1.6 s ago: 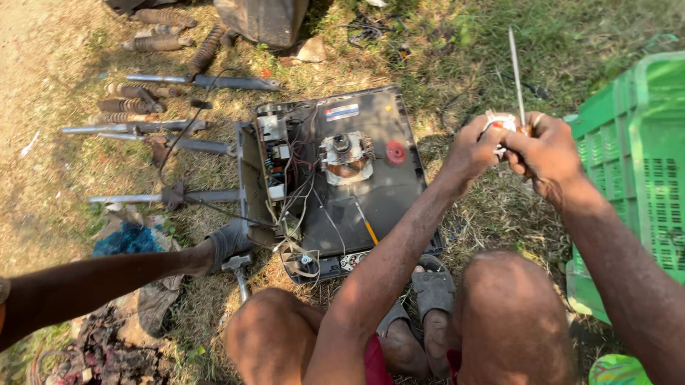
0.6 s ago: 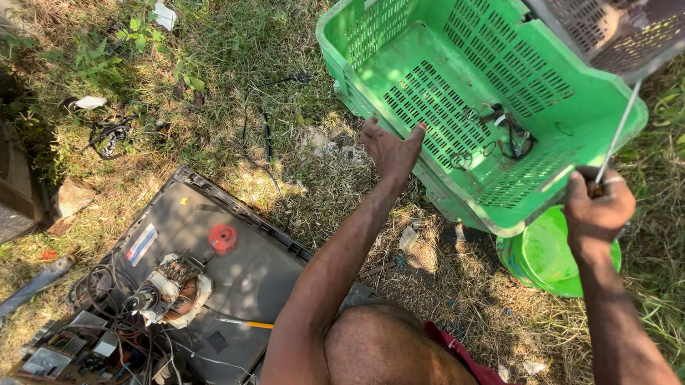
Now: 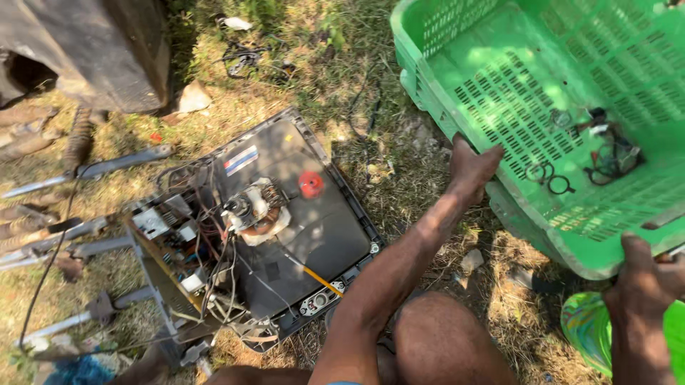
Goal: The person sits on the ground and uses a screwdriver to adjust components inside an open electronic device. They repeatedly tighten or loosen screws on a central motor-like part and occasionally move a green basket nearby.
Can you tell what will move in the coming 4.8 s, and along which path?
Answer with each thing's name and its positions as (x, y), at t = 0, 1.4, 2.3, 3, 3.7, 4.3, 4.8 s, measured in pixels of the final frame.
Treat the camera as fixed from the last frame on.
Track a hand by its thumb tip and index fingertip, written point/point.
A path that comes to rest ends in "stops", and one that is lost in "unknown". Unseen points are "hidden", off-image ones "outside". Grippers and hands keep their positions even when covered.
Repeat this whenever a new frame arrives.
long steel screwdriver: hidden hidden (472, 60) (311, 196) (311, 223) (313, 224) (258, 171)
green plastic crate: (557, 128) (282, 38) (259, 45) (162, 181) stops
grey perforated basket: hidden hidden (475, 9) (407, 69) stops
left hand: (502, 147)/(476, 130) (298, 78)/(283, 90) (273, 77)/(259, 78) (252, 211)/(219, 194) (256, 201)/(243, 181) (264, 202)/(248, 187) (244, 198)/(243, 185)
right hand: (624, 242)/(646, 230) (588, 75)/(591, 71) (485, 74)/(489, 66) (323, 206)/(339, 205) (328, 238)/(327, 226) (319, 239)/(323, 229) (260, 192)/(259, 186)

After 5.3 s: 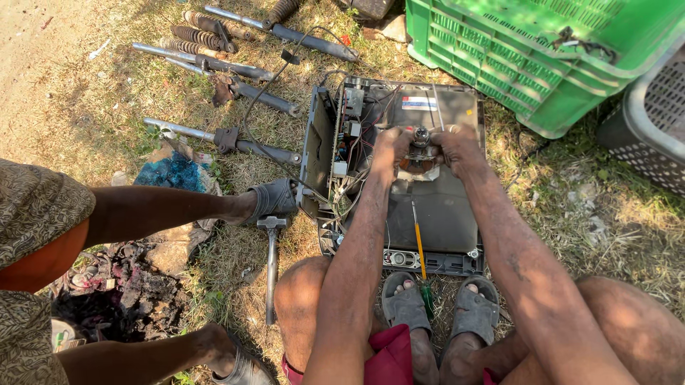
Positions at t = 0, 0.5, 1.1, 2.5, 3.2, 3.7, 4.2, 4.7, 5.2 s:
long steel screwdriver: (440, 118) (442, 113) (441, 113) (438, 114) (438, 82) (445, 98) (451, 112) (441, 116) (440, 119)
left hand: (410, 127)/(416, 129) (406, 135)/(410, 129) (423, 150)/(415, 128) (401, 130)/(413, 129) (398, 120)/(413, 121) (423, 92)/(419, 73) (429, 144)/(412, 127) (428, 142)/(410, 117) (428, 146)/(415, 121)
right hand: (427, 134)/(428, 134) (429, 134)/(429, 134) (430, 138)/(430, 134) (428, 133)/(431, 134) (429, 113)/(428, 115) (544, 28)/(536, 46) (436, 140)/(438, 139) (429, 133)/(430, 135) (426, 132)/(427, 134)

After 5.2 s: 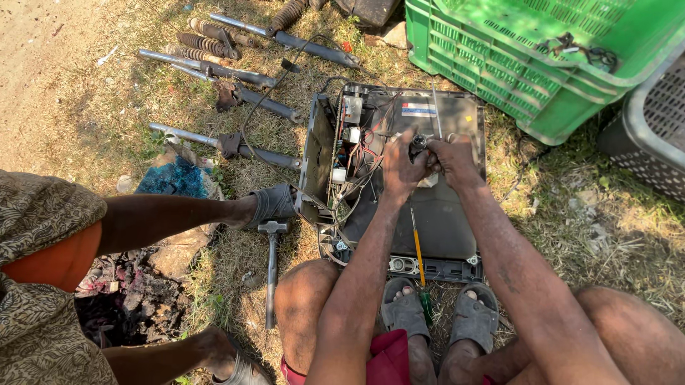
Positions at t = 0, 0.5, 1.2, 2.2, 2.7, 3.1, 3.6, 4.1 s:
long steel screwdriver: (439, 126) (446, 101) (458, 178) (439, 205) (437, 207) (431, 206) (426, 204) (424, 203)
left hand: (427, 152)/(414, 127) (434, 145)/(413, 117) (422, 166)/(410, 135) (416, 161)/(406, 146) (411, 153)/(404, 147) (420, 166)/(404, 150) stops
right hand: (425, 139)/(426, 141) (437, 123)/(437, 126) (459, 198)/(458, 192) (445, 230)/(452, 212) (440, 229)/(449, 211) (431, 228)/(440, 211) (420, 224)/(430, 205) (419, 224)/(428, 202)

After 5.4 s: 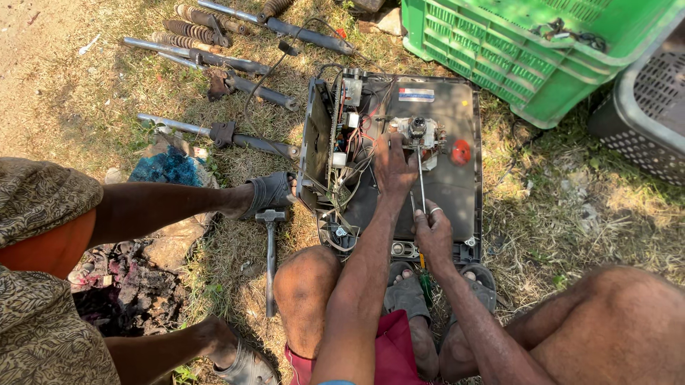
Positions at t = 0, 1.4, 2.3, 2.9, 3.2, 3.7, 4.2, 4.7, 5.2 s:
long steel screwdriver: (423, 190) (430, 163) (451, 122) (446, 140) (442, 188) (438, 190) (438, 189) (437, 189) (432, 190)
left hand: (417, 153)/(401, 139) (424, 158)/(405, 117) (426, 159)/(406, 117) (422, 151)/(398, 128) (416, 149)/(396, 129) (413, 145)/(396, 131) (419, 141)/(409, 119) (414, 137)/(404, 122) (417, 152)/(406, 125)
right hand: (418, 212)/(421, 199) (431, 178)/(429, 177) (442, 124)/(439, 126) (455, 154)/(457, 158) (444, 206)/(446, 204) (440, 209)/(444, 200) (442, 208)/(446, 199) (440, 208)/(440, 201) (435, 208)/(435, 203)

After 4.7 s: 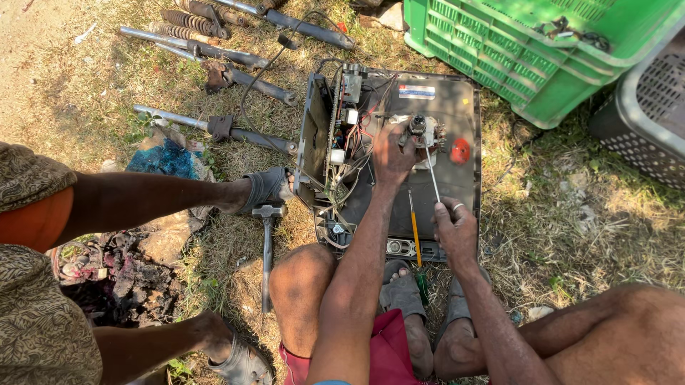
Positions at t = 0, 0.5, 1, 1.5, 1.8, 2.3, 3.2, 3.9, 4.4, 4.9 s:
long steel screwdriver: (436, 188) (430, 189) (424, 187) (422, 189) (432, 188) (428, 193) (426, 187) (423, 185) stops
left hand: (414, 136)/(403, 120) (416, 150)/(405, 123) (417, 150)/(406, 124) (412, 158)/(406, 122) (413, 160)/(405, 123) (419, 156)/(406, 121) (418, 157)/(405, 126) (414, 164)/(406, 128) stops
right hand: (438, 207)/(438, 201) (433, 207)/(433, 202) (426, 205)/(427, 196) (422, 205)/(424, 191) (434, 200)/(437, 188) (433, 212)/(428, 206) (430, 203)/(426, 198) (422, 198)/(419, 192) (427, 206)/(424, 201) (418, 201)/(415, 196)

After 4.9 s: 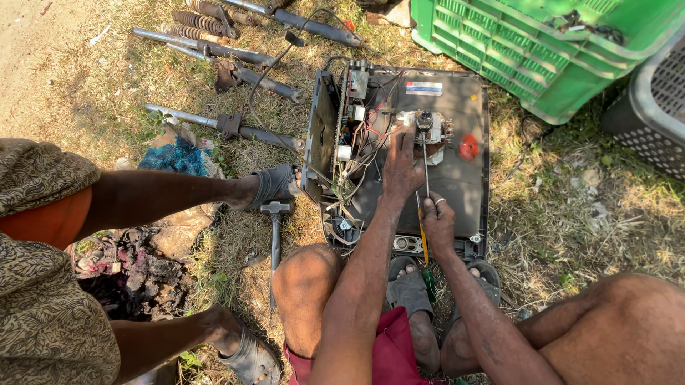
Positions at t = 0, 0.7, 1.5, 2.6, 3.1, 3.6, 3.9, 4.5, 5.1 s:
long steel screwdriver: (427, 182) (431, 183) (436, 186) (424, 189) (426, 189) (427, 188) (434, 187) (439, 187) (442, 180)
left hand: (421, 160)/(414, 125) (424, 161)/(412, 121) (402, 126)/(400, 126) (409, 146)/(401, 129) (415, 146)/(403, 127) (414, 145)/(402, 129) (414, 145)/(402, 124) (418, 142)/(409, 121) (420, 141)/(410, 119)
right hand: (426, 198)/(422, 192) (432, 201)/(427, 199) (437, 208)/(432, 208) (425, 207)/(420, 208) (433, 202)/(420, 205) (430, 203)/(430, 199) (437, 207)/(432, 205) (439, 206)/(443, 194) (443, 198)/(445, 187)

